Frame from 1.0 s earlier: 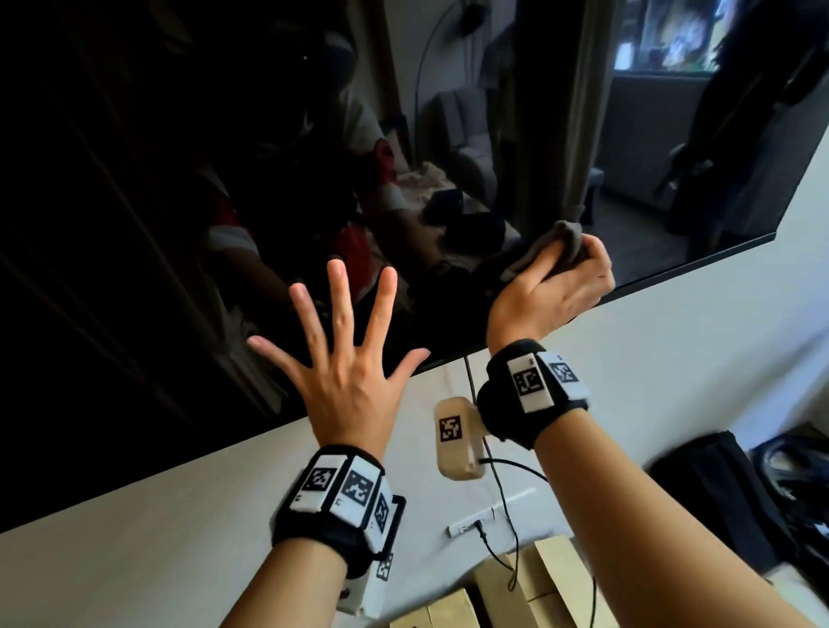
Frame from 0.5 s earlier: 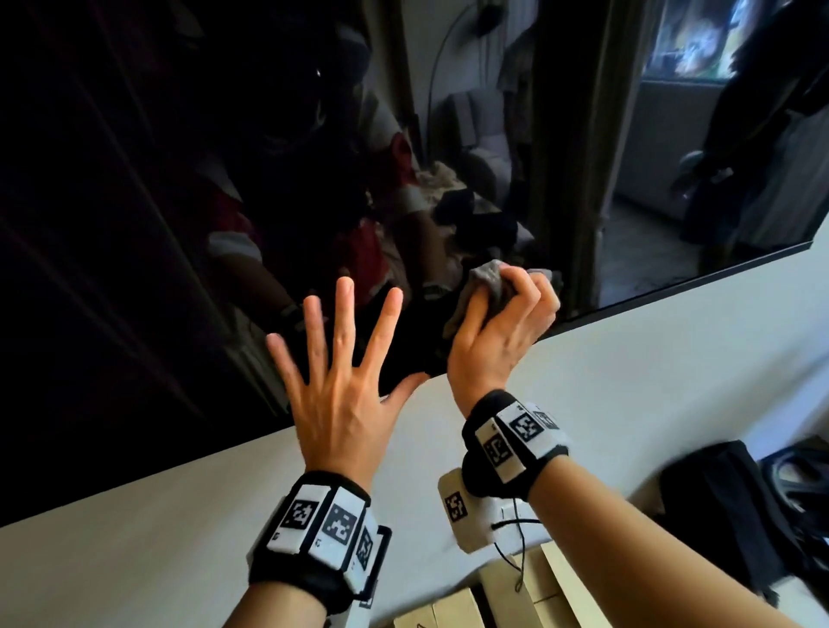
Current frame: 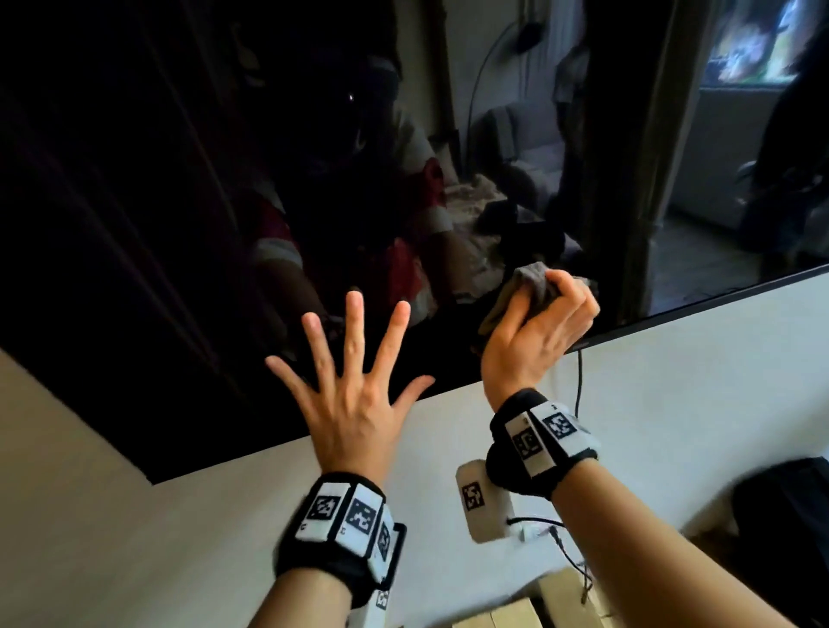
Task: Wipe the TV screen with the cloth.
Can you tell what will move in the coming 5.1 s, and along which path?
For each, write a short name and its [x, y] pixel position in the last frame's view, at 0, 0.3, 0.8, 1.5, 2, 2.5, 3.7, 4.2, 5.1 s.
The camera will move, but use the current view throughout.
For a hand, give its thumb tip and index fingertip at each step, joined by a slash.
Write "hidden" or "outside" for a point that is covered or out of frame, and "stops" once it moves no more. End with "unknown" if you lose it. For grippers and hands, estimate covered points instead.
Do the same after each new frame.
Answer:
dark gray cloth: [528, 287] [508, 301] [428, 319] [272, 368] [220, 425] [311, 391] [578, 303] [708, 266] outside
left hand: [425, 375]/[397, 306] [410, 391]/[379, 312] [319, 412]/[273, 341] [167, 456]/[58, 425] [143, 475]/[157, 451] [254, 449]/[239, 427] [506, 369]/[454, 385] [617, 334]/[571, 348] outside/[799, 263]
right hand: [534, 288]/[550, 276] [510, 300]/[525, 291] [414, 326]/[434, 318] [268, 374]/[290, 357] [201, 441]/[165, 431] [287, 419]/[253, 416] [558, 335]/[533, 329] [693, 290]/[664, 289] outside

